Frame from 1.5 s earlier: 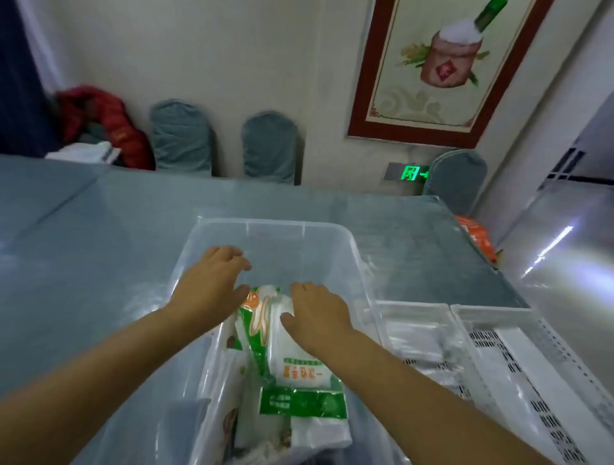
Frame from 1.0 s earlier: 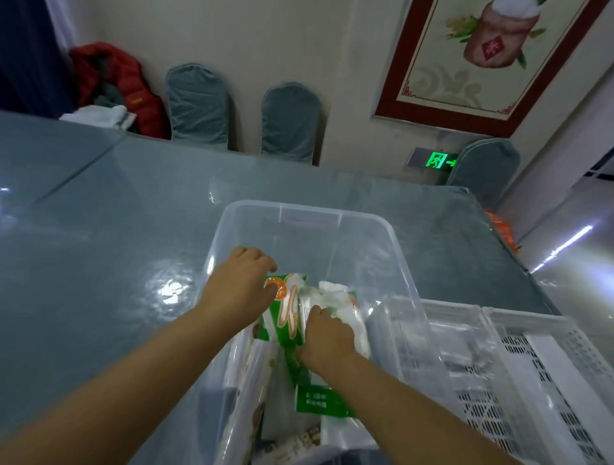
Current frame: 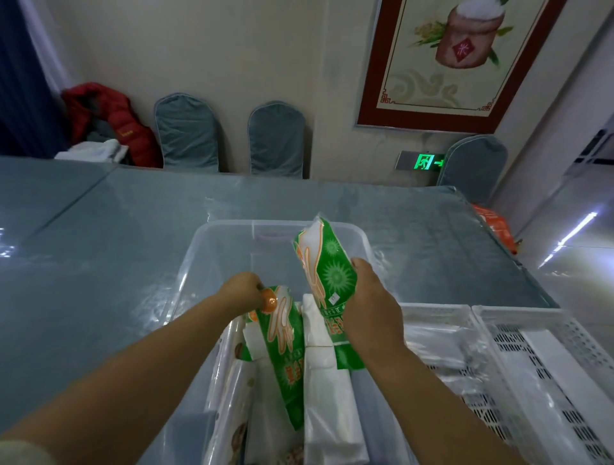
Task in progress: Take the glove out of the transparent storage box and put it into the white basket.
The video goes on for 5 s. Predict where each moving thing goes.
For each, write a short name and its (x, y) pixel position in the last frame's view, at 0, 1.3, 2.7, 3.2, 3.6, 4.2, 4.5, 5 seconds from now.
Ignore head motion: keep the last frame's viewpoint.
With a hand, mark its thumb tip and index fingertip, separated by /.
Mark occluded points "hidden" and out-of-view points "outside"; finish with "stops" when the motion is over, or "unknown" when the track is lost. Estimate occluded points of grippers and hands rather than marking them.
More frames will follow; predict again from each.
green glove packet: (331, 286) (366, 264) (523, 280) (511, 280) (469, 293) (442, 334) (437, 340) (435, 341)
green glove packet: (284, 347) (357, 254) hidden hidden hidden hidden hidden hidden
crumpled clear plastic gloves: (436, 345) (436, 345) (444, 347) (436, 359) (445, 406) (447, 415) stops
left hand: (267, 301)/(261, 298) (354, 234)/(351, 221) (447, 391)/(442, 326) (436, 365)/(433, 354) (442, 402)/(438, 395) (454, 375)/(450, 338) (441, 371)/(439, 338) (428, 376)/(437, 343)
right hand: (357, 290)/(351, 256) (402, 230)/(426, 222) (529, 282)/(541, 269) (520, 282)/(527, 268) (476, 291)/(477, 274) (432, 319)/(422, 305) (433, 325)/(421, 309) (431, 301)/(424, 298)

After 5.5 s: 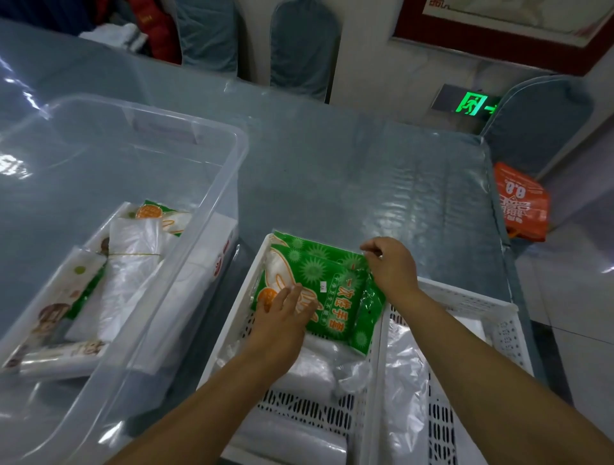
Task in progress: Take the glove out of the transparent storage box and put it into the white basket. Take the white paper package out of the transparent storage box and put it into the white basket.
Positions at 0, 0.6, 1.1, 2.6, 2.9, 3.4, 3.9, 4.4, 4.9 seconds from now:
banded white bag bundle: (184, 288) (184, 288) (184, 288) (131, 170) (116, 168) outside outside (406, 282) outside
banded white bag bundle: hidden hidden hidden (170, 296) (140, 278) (12, 145) (49, 139) hidden hidden
left hand: (293, 323)/(316, 292) (132, 200)/(148, 181) (5, 201)/(24, 200) (169, 296)/(161, 275) (141, 272)/(135, 264) (13, 148)/(50, 142) (51, 97)/(55, 105) (418, 265)/(422, 254) (516, 377)/(502, 363)
right hand: (368, 252)/(361, 249) (254, 164)/(239, 153) (130, 247)/(148, 242) (156, 191)/(170, 162) (151, 191)/(159, 159) (18, 176)/(30, 121) (61, 130)/(111, 99) (424, 242)/(423, 245) (594, 376)/outside

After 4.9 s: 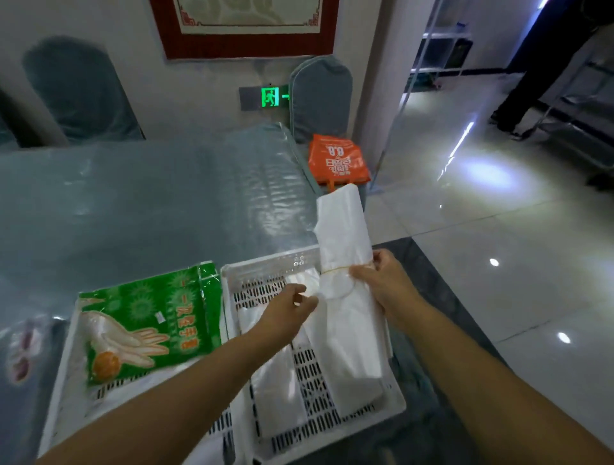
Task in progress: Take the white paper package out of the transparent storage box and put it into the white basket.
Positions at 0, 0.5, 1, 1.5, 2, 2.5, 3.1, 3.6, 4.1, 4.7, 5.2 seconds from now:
banded white bag bundle: (347, 283) (381, 297) (387, 300) (329, 318) (316, 328) (321, 326) (334, 308) stops
flat folded white bags: (321, 340) (327, 335) (336, 336) (269, 327) (270, 343) (260, 348) (316, 334) (319, 335) (334, 328) (336, 330) (328, 280)
left hand: (313, 297)/(309, 292) (327, 336)/(307, 331) (333, 319)/(322, 324) (261, 312)/(258, 294) (262, 328)/(261, 314) (254, 330)/(254, 318) (306, 327)/(304, 310) (311, 342)/(303, 317) (331, 329)/(318, 309) (296, 319)/(300, 310) (193, 295)/(202, 290)
right hand: (348, 267)/(359, 255) (381, 287)/(393, 277) (387, 289)/(399, 279) (325, 312)/(334, 297) (319, 326)/(331, 297) (306, 337)/(311, 296) (345, 310)/(341, 290) (331, 338)/(327, 319) (353, 321)/(351, 306) (316, 319)/(319, 287) (255, 299)/(253, 278)

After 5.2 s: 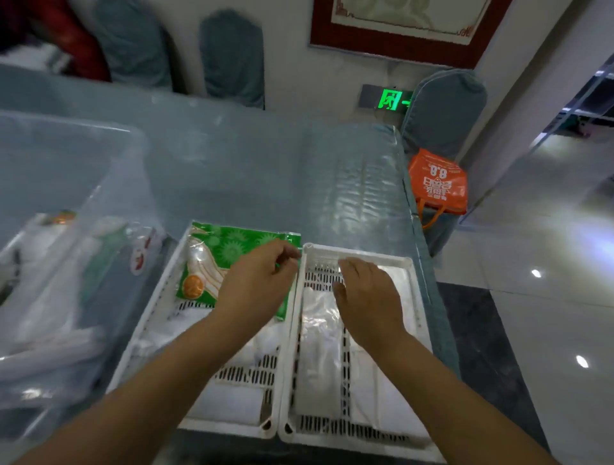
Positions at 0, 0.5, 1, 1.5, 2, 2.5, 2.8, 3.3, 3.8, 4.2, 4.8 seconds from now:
banded translucent bag bundle: (43, 283) (43, 283) (43, 283) (23, 284) (8, 264) outside outside (88, 167) (389, 274) (414, 325) (396, 327)
folded clear plastic bags: (319, 353) (319, 353) (319, 353) (319, 353) (319, 353) (319, 353) (319, 353) (319, 353) (319, 353) (320, 354) (330, 332)
left hand: (295, 258)/(304, 257) outside outside outside outside outside outside (60, 188)/(110, 162) (322, 278)/(328, 264) (325, 350)/(349, 352) (319, 319)/(337, 323)
right hand: (336, 285)/(341, 266) (18, 170)/(49, 187) (19, 228)/(26, 227) (11, 256)/(40, 253) outside/(26, 231) outside outside (131, 134)/(135, 140) (390, 264)/(393, 255) (415, 315)/(421, 313) (397, 318)/(405, 313)

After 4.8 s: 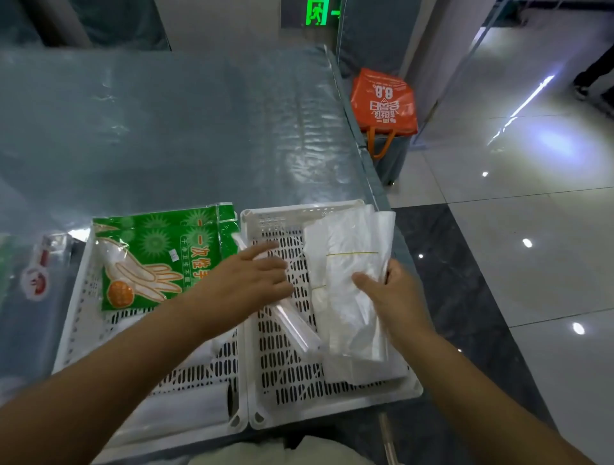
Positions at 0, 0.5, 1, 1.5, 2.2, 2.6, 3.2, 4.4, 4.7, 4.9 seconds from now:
banded translucent bag bundle: (353, 283) (278, 324) (280, 330) (283, 331) (283, 331) (283, 331) hidden hidden hidden hidden
folded clear plastic bags: (283, 307) (194, 248) (186, 251) (202, 256) (221, 277) (278, 312) (280, 335) stops
left hand: (267, 297)/(287, 297) (172, 267)/(167, 266) (176, 264)/(167, 265) (185, 267)/(177, 271) (222, 277)/(214, 270) (283, 316)/(276, 312) (280, 356)/(279, 297) (271, 274)/(283, 250) (285, 346)/(294, 277) (280, 337)/(290, 273)
right hand: (353, 273)/(361, 265) (274, 312)/(280, 300) (303, 310)/(296, 322) (295, 321)/(299, 301) (312, 294)/(309, 282) (285, 320)/(291, 297) (287, 324)/(291, 302) (299, 298)/(299, 277) (292, 331)/(293, 306) (288, 327)/(288, 303)

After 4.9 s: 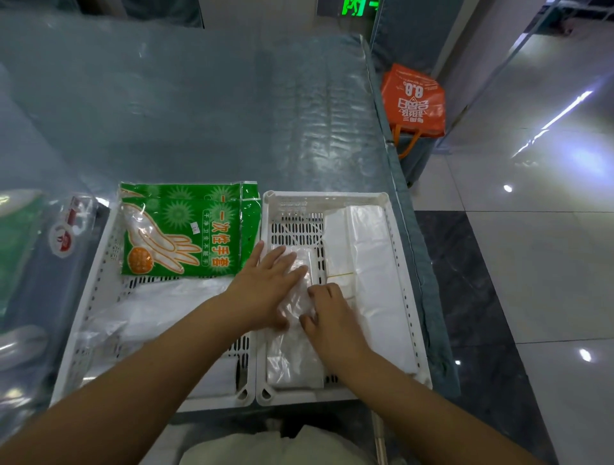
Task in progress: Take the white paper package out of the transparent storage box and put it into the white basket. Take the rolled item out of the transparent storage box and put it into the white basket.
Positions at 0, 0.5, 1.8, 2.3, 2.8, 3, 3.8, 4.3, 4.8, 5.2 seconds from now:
folded clear plastic bags: (294, 316) (292, 317) hidden hidden hidden hidden hidden (263, 334) stops
long white labeled roll: hidden hidden outside outside outside outside outside outside outside (58, 257)
short white labeled roll: (17, 347) (17, 347) (17, 347) (17, 347) (17, 347) outside outside (130, 242) (176, 334) (177, 337)
left hand: (292, 320)/(308, 259) (286, 313)/(297, 259) outside outside outside outside outside outside outside (32, 291)/(20, 246)
right hand: (301, 311)/(304, 287) (341, 286)/(338, 266) outside outside outside outside outside (1, 312)/outside (151, 370)/(151, 337) (172, 364)/(163, 337)

